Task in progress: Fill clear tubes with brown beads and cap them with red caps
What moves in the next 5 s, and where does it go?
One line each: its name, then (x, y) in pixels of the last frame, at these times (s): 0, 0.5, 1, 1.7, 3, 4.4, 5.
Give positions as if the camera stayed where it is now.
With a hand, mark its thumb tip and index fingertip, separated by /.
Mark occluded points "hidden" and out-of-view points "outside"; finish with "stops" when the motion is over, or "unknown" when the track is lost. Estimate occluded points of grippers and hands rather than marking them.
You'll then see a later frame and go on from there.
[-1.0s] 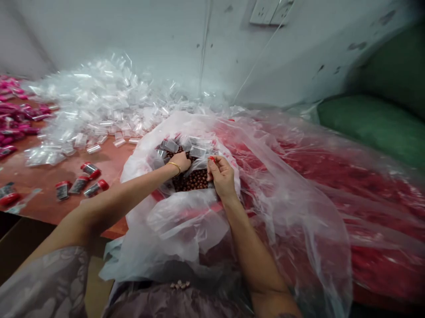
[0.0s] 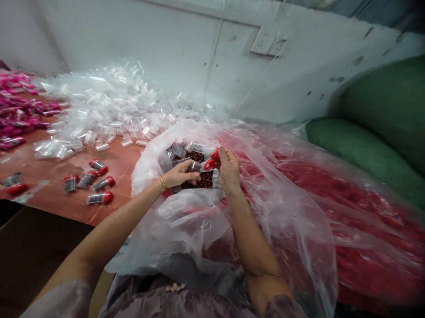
clear plastic tube: (194, 168) (193, 168) (189, 160) (188, 159) (194, 173) hidden (86, 166)
red cap: (213, 159) (221, 164) (207, 158) (201, 157) (204, 171) hidden (95, 167)
left hand: (202, 175)/(199, 170) (204, 176)/(198, 172) (197, 164)/(196, 163) (195, 163)/(195, 160) (203, 183)/(197, 178) (141, 155)/(133, 147) (161, 167)/(152, 166)
right hand: (221, 146)/(215, 154) (218, 150)/(215, 156) (202, 158)/(200, 161) (200, 162)/(202, 160) (209, 154)/(199, 151) (189, 213)/(184, 201) (215, 204)/(207, 191)

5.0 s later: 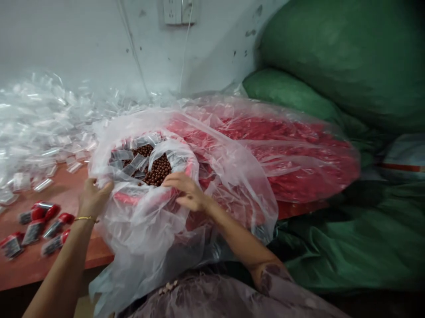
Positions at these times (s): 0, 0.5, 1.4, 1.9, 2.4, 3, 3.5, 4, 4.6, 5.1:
clear plastic tube: hidden hidden hidden (143, 151) (148, 170) (152, 162) (148, 168) (144, 171) (141, 173) (142, 174)
red cap: hidden hidden (191, 141) (169, 152) (169, 153) (171, 151) (157, 158) (153, 163) (147, 166) (146, 166)
left hand: (114, 180)/(104, 184) (124, 166)/(126, 161) unknown
right hand: (175, 193)/(164, 185) (191, 163)/(190, 162) (189, 148)/(190, 143) (168, 155)/(165, 155) (166, 157)/(166, 156) (169, 156)/(169, 154) (155, 155)/(163, 154) (155, 166)/(154, 159) (151, 168)/(149, 169) (151, 168)/(148, 162)

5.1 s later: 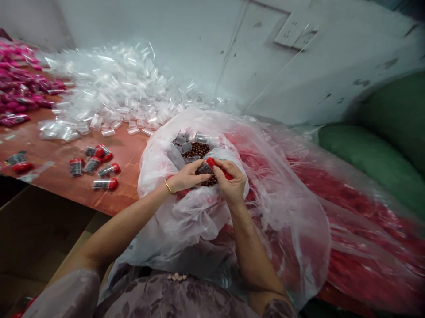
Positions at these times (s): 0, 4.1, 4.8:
clear plastic tube: (204, 168) (95, 168) (95, 168)
red cap: (211, 163) (103, 163) (103, 163)
bunch of red caps: hidden (280, 148) (230, 152)
left hand: (216, 176)/(209, 171) (278, 158)/(284, 135) (224, 148)/(231, 133)
right hand: (216, 167)/(213, 159) (287, 133)/(278, 139) unknown

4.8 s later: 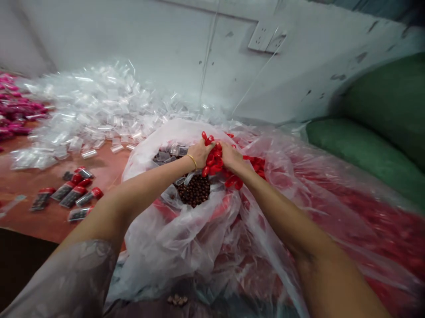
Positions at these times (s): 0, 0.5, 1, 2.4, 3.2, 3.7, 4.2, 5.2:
bunch of red caps: (218, 161) (207, 160) (219, 161) stops
clear plastic tube: hidden hidden hidden hidden (186, 168) (182, 173) (184, 177) (187, 190)
red cap: hidden hidden (197, 175) (207, 172) (208, 173) (205, 177) (205, 175) (192, 189)
left hand: (209, 160)/(214, 143) (171, 166)/(175, 167) (174, 179)/(177, 173) (176, 195)/(167, 191) (193, 177)/(190, 170) (189, 180)/(185, 177) (191, 187)/(187, 180) (195, 203)/(191, 198)

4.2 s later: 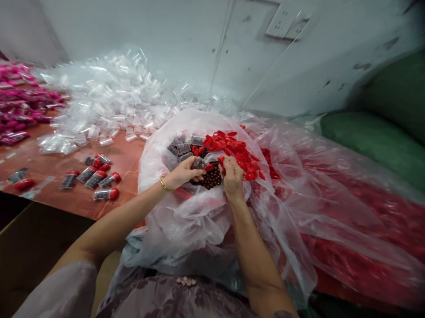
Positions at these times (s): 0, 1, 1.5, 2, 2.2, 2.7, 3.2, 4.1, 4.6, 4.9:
clear plastic tube: (199, 164) (201, 176) (200, 180) (128, 159) (113, 155) stops
red cap: (220, 162) (209, 173) (204, 179) hidden hidden hidden hidden hidden hidden hidden
red cap: hidden hidden hidden hidden hidden (217, 160) (221, 158) (221, 153) (206, 153) (215, 159)
left hand: (207, 171)/(202, 166) (211, 186)/(206, 182) (208, 186)/(205, 182) (127, 161)/(128, 153) (158, 157)/(159, 156) (199, 166)/(193, 165) unknown
right hand: (224, 160)/(214, 161) (224, 143)/(199, 149) (205, 146)/(186, 144) (200, 174)/(198, 168) (205, 168)/(201, 166) (215, 163)/(210, 159) (217, 161)/(213, 158) (220, 156)/(215, 150) (207, 157)/(201, 153) (216, 158)/(210, 155)

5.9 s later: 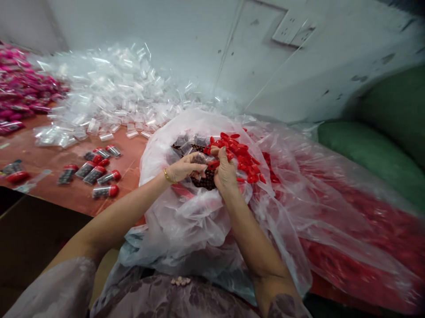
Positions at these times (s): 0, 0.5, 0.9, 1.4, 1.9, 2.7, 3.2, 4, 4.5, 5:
clear plastic tube: (200, 160) (198, 163) (198, 162) (199, 164) (202, 167) (205, 165) (195, 170) (199, 177) (188, 168) hidden
red cap: (214, 163) (210, 165) (235, 184) (235, 184) (235, 184) (235, 184) (235, 184) (235, 184) (235, 184) (232, 176)
red cap: hidden hidden (219, 153) (206, 160) (210, 165) (214, 161) (203, 166) (206, 175) (195, 164) hidden
left hand: (210, 168)/(205, 164) (210, 168)/(204, 166) (212, 170)/(205, 168) (210, 174)/(204, 170) (207, 180)/(207, 175) (208, 176)/(208, 172) (201, 181)/(198, 176) (203, 187)/(199, 184) (196, 177)/(190, 175) (129, 161)/(129, 153)
right hand: (224, 146)/(213, 152) (212, 165)/(210, 163) (221, 161)/(215, 156) (212, 169)/(204, 156) (214, 175)/(206, 162) (217, 170)/(213, 156) (208, 174)/(199, 162) (208, 149)/(192, 144) (229, 157)/(213, 154) (231, 178)/(227, 175)

